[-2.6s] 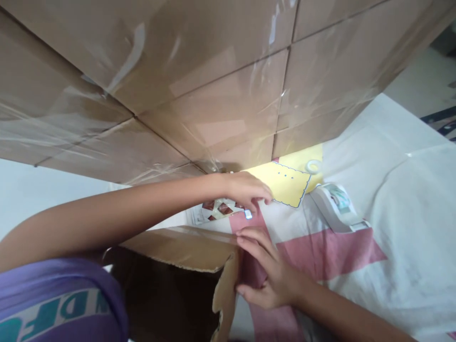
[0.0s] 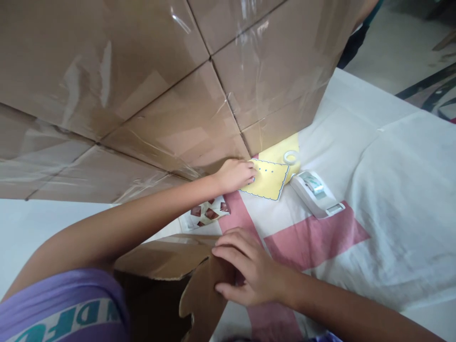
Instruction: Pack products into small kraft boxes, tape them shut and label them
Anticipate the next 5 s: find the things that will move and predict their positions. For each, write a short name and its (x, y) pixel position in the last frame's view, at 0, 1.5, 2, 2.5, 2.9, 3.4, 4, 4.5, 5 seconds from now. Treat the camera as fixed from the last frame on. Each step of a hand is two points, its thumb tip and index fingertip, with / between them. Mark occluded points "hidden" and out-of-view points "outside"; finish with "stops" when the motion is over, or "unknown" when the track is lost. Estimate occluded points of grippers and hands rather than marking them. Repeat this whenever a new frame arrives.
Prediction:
small kraft cardboard box: (175, 285) outside outside outside outside outside hidden hidden outside
bunch of white Super Meal pouches: (205, 211) (186, 213) (173, 214) (176, 213) (179, 213) (135, 206) hidden outside outside
small blue-edged white label: (253, 178) (170, 265) stops
left hand: (252, 179)/(250, 181) outside outside outside outside outside outside unknown
right hand: (217, 289)/(212, 255) (190, 202)/(195, 199) (173, 198)/(167, 192) unknown

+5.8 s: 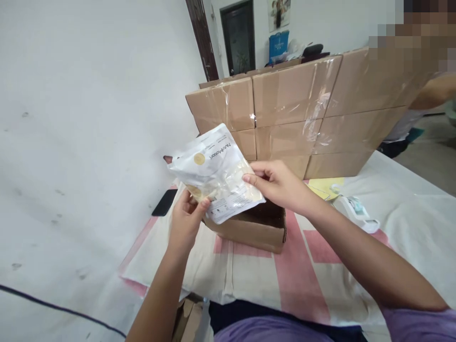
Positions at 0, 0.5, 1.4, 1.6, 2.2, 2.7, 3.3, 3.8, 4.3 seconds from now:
small kraft cardboard box: (251, 228) (240, 220) (233, 251) (233, 257) (230, 280) (243, 248) (274, 237) (268, 231) (270, 231)
bunch of white Super Meal pouches: (216, 175) (237, 202) (235, 256) (235, 258) (230, 284) (242, 260) hidden hidden hidden
left hand: (208, 197)/(201, 184) (223, 228)/(218, 219) (203, 270)/(201, 272) (199, 278)/(197, 281) (167, 306)/(164, 307) (197, 267)/(203, 258) (232, 245)/(232, 222) (270, 254)/(266, 227) (269, 255)/(267, 229)
right hand: (241, 177)/(255, 188) (266, 196)/(265, 203) (286, 237)/(277, 229) (287, 254)/(279, 238) outside/(263, 290) (288, 293)/(270, 256) (315, 246)/(314, 217) (311, 232)/(293, 225) (394, 211)/(382, 227)

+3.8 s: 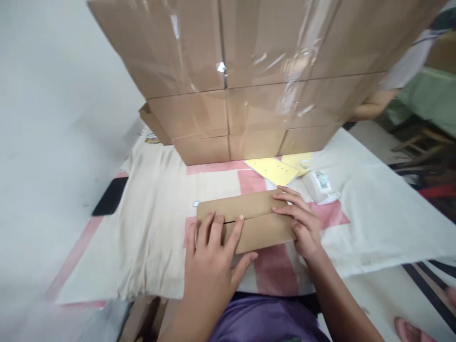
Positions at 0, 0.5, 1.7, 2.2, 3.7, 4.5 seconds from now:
small kraft cardboard box: (246, 223) (248, 225) (252, 230) (252, 225) (252, 229) (247, 231)
right hand: (292, 218)/(273, 212) (361, 186)/(346, 200) (327, 185)/(333, 190) (330, 192)/(336, 198) (332, 198)/(334, 207) (335, 197)/(341, 205)

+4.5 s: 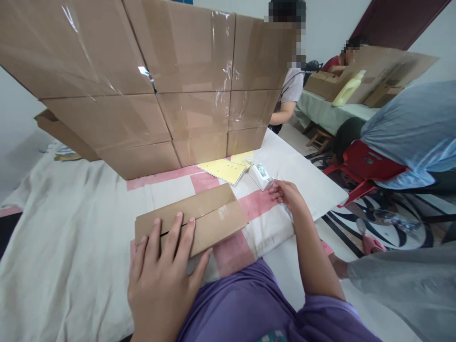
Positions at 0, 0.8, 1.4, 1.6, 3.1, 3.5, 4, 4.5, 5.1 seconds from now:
small kraft cardboard box: (191, 223) (190, 223) (190, 223) (190, 223) (192, 221) (190, 218) (190, 215) (191, 211) (194, 212)
piece of clear tape: hidden hidden hidden hidden hidden hidden (269, 185) (268, 187) (228, 192)
right hand: (271, 181)/(275, 186) (271, 189)/(270, 186) (269, 188)/(270, 187) (267, 189)/(269, 190) (272, 187)/(278, 185) (270, 184)/(279, 189) (269, 182)/(272, 188) (265, 184)/(271, 189) (227, 191)/(234, 200)

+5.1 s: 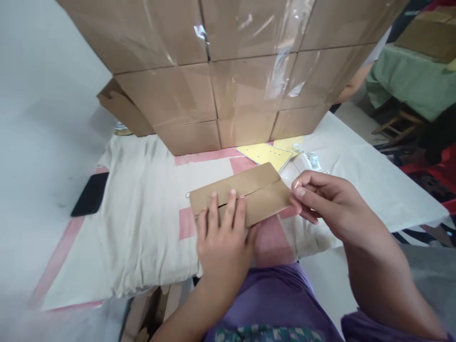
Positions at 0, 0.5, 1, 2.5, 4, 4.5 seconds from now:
small kraft cardboard box: (241, 199) (245, 196) (248, 196) (258, 193) (261, 198) (266, 195)
piece of clear tape: (291, 188) (249, 192) (252, 200) (259, 190) (260, 200) (265, 194)
left hand: (255, 222)/(247, 196) (257, 216)/(248, 196) (249, 197)/(254, 201) (257, 195)/(252, 192) (216, 212)/(220, 207) (213, 196)/(215, 184)
right hand: (293, 188)/(296, 198) (248, 196)/(258, 208) (259, 210)/(250, 211) (278, 188)/(264, 179) (309, 185)/(301, 161) (298, 194)/(307, 165)

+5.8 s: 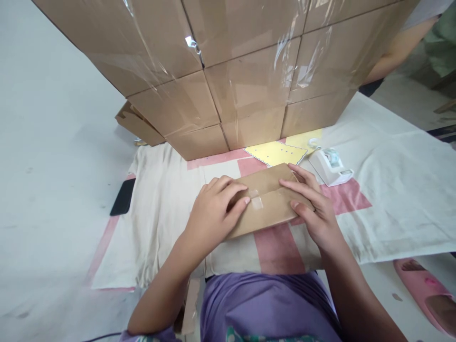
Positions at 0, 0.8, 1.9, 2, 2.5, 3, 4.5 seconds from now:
small kraft cardboard box: (260, 201) (259, 201) (256, 202) (255, 203) (259, 211) (239, 234) (228, 253)
small blue-edged white label: hidden hidden hidden hidden (193, 193) (191, 197) (284, 233)
piece of clear tape: (256, 198) (257, 197) (257, 199) (257, 199) (258, 209) (232, 247) (216, 251)
left hand: (246, 197)/(248, 192) (249, 194)/(248, 197) (258, 194)/(250, 189) (258, 194)/(251, 189) (260, 200)/(253, 193) (232, 235)/(226, 227) (222, 231)/(213, 222)
right hand: (289, 199)/(279, 183) (289, 200)/(280, 185) (291, 199)/(279, 194) (291, 199)/(280, 194) (299, 194)/(282, 173) (199, 198)/(193, 201) (283, 236)/(278, 230)

